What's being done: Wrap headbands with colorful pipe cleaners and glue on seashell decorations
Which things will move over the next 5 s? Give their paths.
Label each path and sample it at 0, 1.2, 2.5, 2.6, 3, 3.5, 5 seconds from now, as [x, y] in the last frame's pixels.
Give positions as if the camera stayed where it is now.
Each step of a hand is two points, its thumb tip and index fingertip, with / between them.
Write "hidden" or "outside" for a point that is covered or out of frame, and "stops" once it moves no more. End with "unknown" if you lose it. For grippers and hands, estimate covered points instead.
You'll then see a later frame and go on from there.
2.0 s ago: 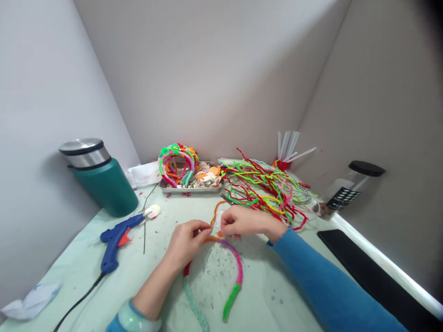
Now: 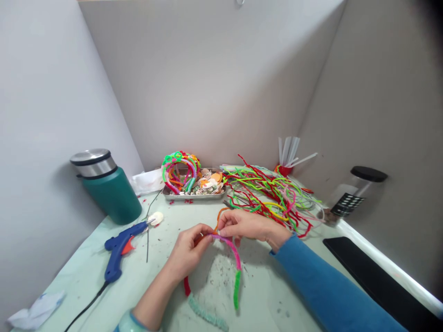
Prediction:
multicolor pipe-cleaner headband: [217, 237] [214, 235] [124, 290] [148, 278] [171, 245] [161, 251] [161, 251]
blue hot glue gun: [121, 243] [121, 243] [163, 221] [184, 219] [195, 226] [188, 235] [185, 239]
small orange decoration: hidden hidden [108, 292] [139, 278] [145, 255] [151, 235] [152, 235]
left hand: [213, 236]/[216, 238] [207, 235]/[208, 235] [104, 299]/[108, 299] [136, 279]/[136, 279] [166, 244]/[167, 247] [152, 234]/[150, 233] [152, 234]/[150, 232]
right hand: [222, 237]/[220, 233] [215, 225]/[217, 228] [162, 242]/[160, 227] [180, 237]/[174, 230] [187, 242]/[182, 237] [181, 252]/[178, 250] [177, 257]/[177, 254]

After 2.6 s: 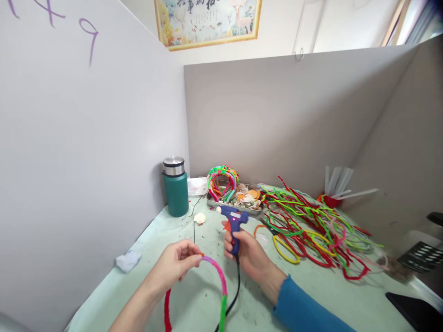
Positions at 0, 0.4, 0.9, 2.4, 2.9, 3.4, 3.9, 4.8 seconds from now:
multicolor pipe-cleaner headband: [206, 259] [216, 242] [209, 244] [209, 244] [209, 244] [209, 244] [209, 244] [240, 236]
blue hot glue gun: [235, 221] [242, 230] [235, 236] [233, 239] [233, 238] [230, 221] [187, 232] [193, 229]
small orange decoration: [203, 255] [204, 241] [205, 228] [205, 229] [202, 227] [180, 216] [170, 220] [241, 226]
left hand: [202, 255]/[200, 257] [215, 239]/[214, 242] [207, 227]/[203, 227] [206, 228]/[202, 226] [202, 226]/[199, 225] [182, 216]/[177, 215] [170, 222]/[165, 218] [237, 227]/[243, 228]
right hand: [232, 234]/[226, 228] [236, 242]/[230, 236] [230, 248]/[224, 247] [225, 251]/[222, 250] [226, 249]/[223, 249] [224, 229]/[218, 230] [197, 233]/[201, 230] [254, 240]/[255, 243]

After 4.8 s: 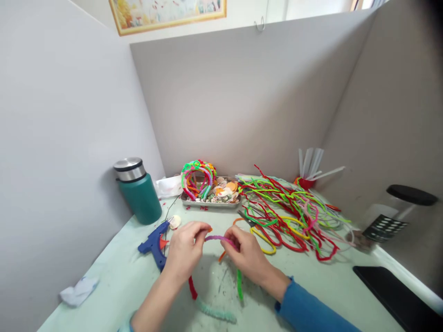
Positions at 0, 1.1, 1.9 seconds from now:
small orange decoration: [209, 229] hidden [223, 227]
left hand: [205, 231]/[212, 231] [213, 241]/[221, 235] [210, 233]/[212, 233]
right hand: [225, 242]/[226, 244] [223, 241]/[225, 245] [228, 231]/[230, 233]

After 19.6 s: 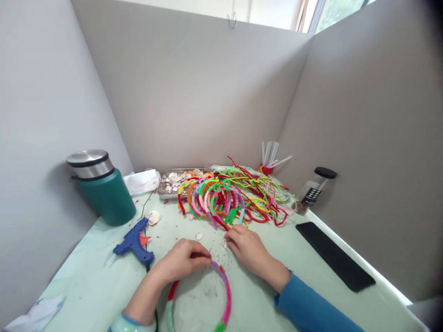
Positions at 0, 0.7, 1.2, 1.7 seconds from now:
blue hot glue gun: [134, 242] [134, 242] [130, 237] [103, 233]
left hand: [210, 258]/[213, 262] [190, 235]/[192, 233] [130, 253]/[121, 241] [104, 256]/[99, 248]
right hand: [229, 242]/[226, 241] [232, 236]/[227, 236] [233, 240]/[227, 241] [233, 249]/[226, 251]

